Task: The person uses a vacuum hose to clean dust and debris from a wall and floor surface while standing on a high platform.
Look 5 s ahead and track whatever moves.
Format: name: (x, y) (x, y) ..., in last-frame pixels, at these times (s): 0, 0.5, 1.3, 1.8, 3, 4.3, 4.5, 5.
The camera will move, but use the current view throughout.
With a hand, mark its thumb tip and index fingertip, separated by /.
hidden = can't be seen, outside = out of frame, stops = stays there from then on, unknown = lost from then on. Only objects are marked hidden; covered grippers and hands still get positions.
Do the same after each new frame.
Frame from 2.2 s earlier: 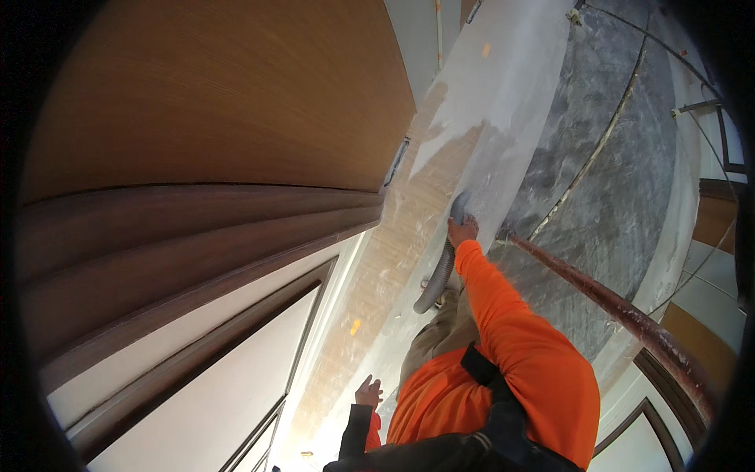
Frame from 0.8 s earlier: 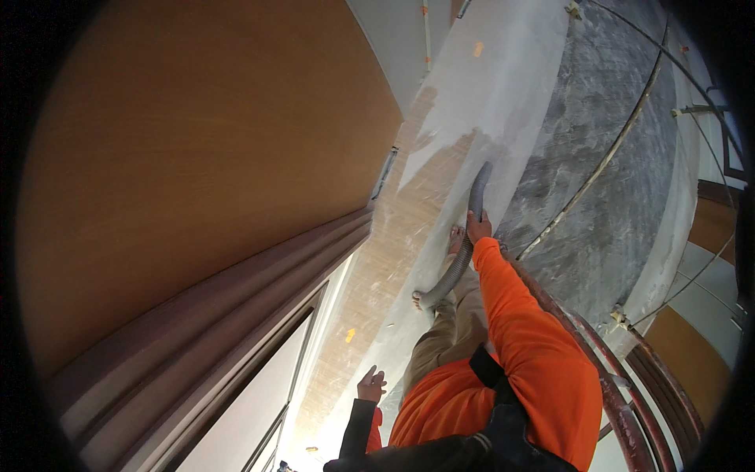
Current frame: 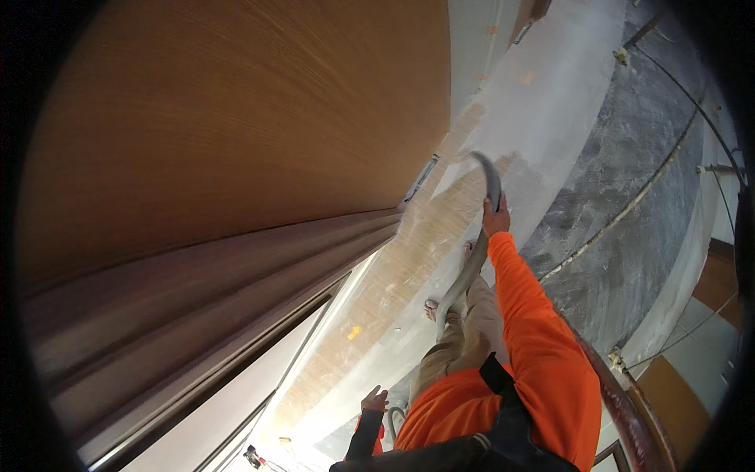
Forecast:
gray corrugated vacuum hose: (461, 282) (468, 266) (462, 272) (464, 260) (482, 257) (468, 299) (458, 311) (421, 367)
left hand: (385, 390)/(378, 385) (408, 385)/(399, 382) (406, 388)/(397, 385) (410, 395)/(404, 392) (415, 391)/(408, 387) (413, 400)/(406, 396) (411, 404)/(403, 399) (421, 446)/(416, 442)
right hand: (486, 198)/(503, 190) (483, 171)/(497, 163) (471, 181)/(486, 172) (481, 157)/(495, 151) (516, 160)/(530, 159) (475, 203)/(485, 195) (457, 223)/(465, 216) (389, 307)/(399, 297)

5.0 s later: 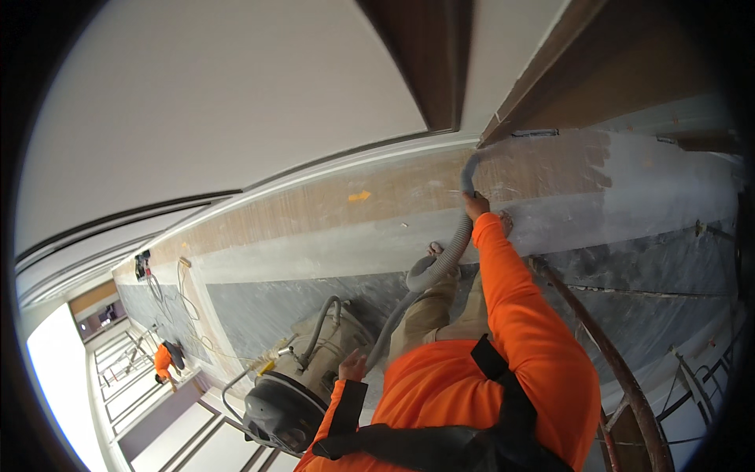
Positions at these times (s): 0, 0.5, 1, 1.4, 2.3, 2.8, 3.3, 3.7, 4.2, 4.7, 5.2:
gray corrugated vacuum hose: (434, 271) (472, 259) (468, 275) (401, 287) (454, 319) (466, 305) (465, 307) (454, 344) (474, 373) (520, 383) (546, 371)
canister vacuum cleaner with black lid: (301, 383) (301, 383) (301, 383) (301, 383) (301, 383) (301, 383) (301, 383) (303, 388) (312, 383) (315, 404) (345, 421)
left hand: (365, 356)/(357, 349) (389, 357)/(383, 349) (388, 359)/(380, 351) (365, 371)/(360, 364) (372, 380)/(368, 373) (391, 393)/(384, 387) (296, 424)/(290, 425) (264, 415)/(268, 423) (259, 413)/(268, 420) (269, 431)/(270, 435) (303, 450)/(297, 450)
right hand: (462, 190)/(470, 191) (523, 182)/(531, 189) (536, 210)/(548, 209) (432, 203)/(441, 203) (502, 242)/(509, 242) (510, 231)/(517, 236) (501, 275)/(510, 276) (503, 318)/(511, 314) (544, 368)/(551, 367) (589, 390)/(588, 385) (630, 377)/(628, 368)

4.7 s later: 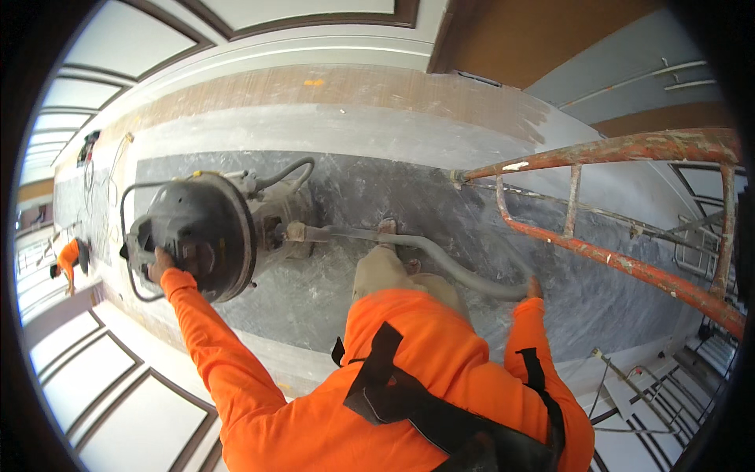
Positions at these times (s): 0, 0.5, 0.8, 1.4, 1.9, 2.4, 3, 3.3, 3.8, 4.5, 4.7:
gray corrugated vacuum hose: (453, 268) (480, 262) (509, 264) (543, 283) (577, 277) (584, 264) (580, 237) (560, 215) (559, 204) (577, 224) (578, 232)
canister vacuum cleaner with black lid: (222, 232) (252, 228) (270, 234) (310, 254) (339, 266) (378, 281) (447, 285) stops
left hand: (156, 248)/(153, 266) (188, 256)/(177, 273) (209, 281)/(192, 289) (278, 327)/(254, 326) (340, 354)/(313, 352) (444, 368)/(410, 375) (591, 321)/(576, 323) (599, 314)/(585, 318) stops
right hand: (534, 273)/(529, 281) (575, 265)/(570, 269) (592, 243)/(591, 249) (611, 255)/(608, 253) (644, 252)/(645, 251) (627, 217)/(632, 215) (622, 180)/(628, 169) (601, 148)/(607, 134) (608, 129)/(613, 118) (649, 159)/(655, 152) (653, 164)/(660, 160)

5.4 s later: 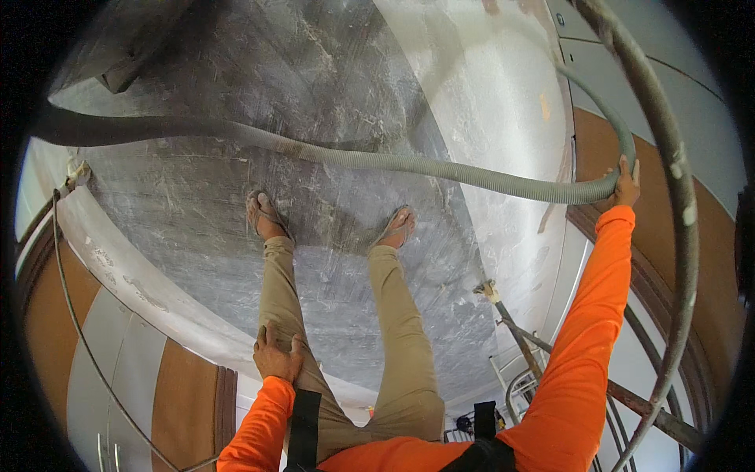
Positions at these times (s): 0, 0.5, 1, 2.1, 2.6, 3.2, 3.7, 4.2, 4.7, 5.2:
gray corrugated vacuum hose: (425, 166) (428, 168) (418, 184) (425, 178) (426, 153) (431, 170) (426, 187) (419, 203) (433, 172) (431, 149)
right hand: (625, 159)/(634, 161) (626, 130)/(639, 137) (607, 227)/(615, 232) (622, 163)/(632, 166) (630, 103)/(631, 99) (629, 179)/(638, 183) (611, 241)/(616, 244) (603, 237)/(610, 242) (627, 166)/(636, 170) (630, 92)/(640, 79)

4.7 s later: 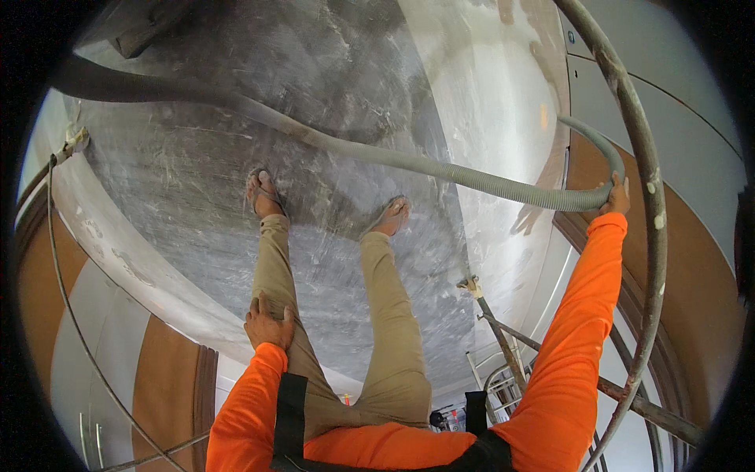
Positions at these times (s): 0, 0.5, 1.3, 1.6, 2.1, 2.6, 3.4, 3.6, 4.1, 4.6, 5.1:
gray corrugated vacuum hose: (425, 165) (425, 143) (404, 126) (407, 151) (409, 151) (410, 156) (418, 175) (419, 180) (417, 182) (393, 203) (415, 188)
right hand: (610, 173)/(618, 177) (619, 107)/(630, 96) (611, 36)/(630, 43) (588, 61)/(601, 53) (606, 85)/(618, 78) (613, 113)/(624, 109) (605, 199)/(614, 202) (602, 211)/(611, 212) (589, 234)/(598, 236) (570, 257)/(572, 260) (588, 234)/(595, 236)

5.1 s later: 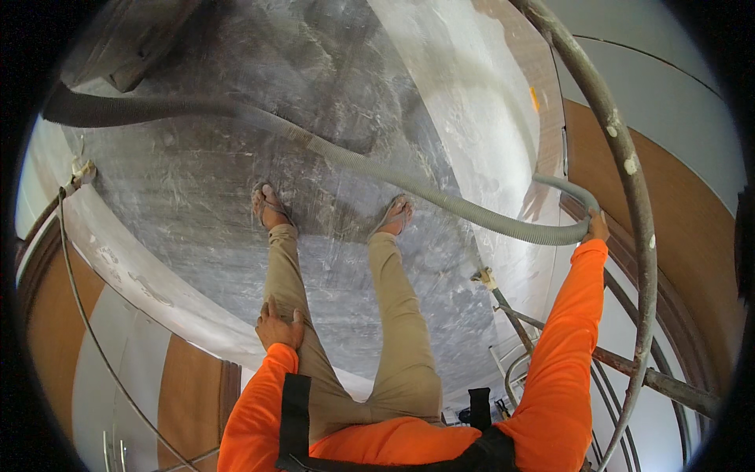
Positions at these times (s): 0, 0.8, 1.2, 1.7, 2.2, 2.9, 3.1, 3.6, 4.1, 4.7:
gray corrugated vacuum hose: (413, 185) (400, 158) (384, 145) (406, 176) (406, 201) (384, 224) (392, 222) (397, 192) (378, 164) (400, 169)
right hand: (590, 208)/(598, 210) (588, 74)/(601, 72) (558, 15)/(579, 13) (587, 127)/(599, 123) (570, 210)/(580, 210) (547, 261)/(546, 265) (549, 261)/(555, 265) (574, 170)/(587, 170) (555, 62)/(566, 59) (589, 114)/(598, 115)

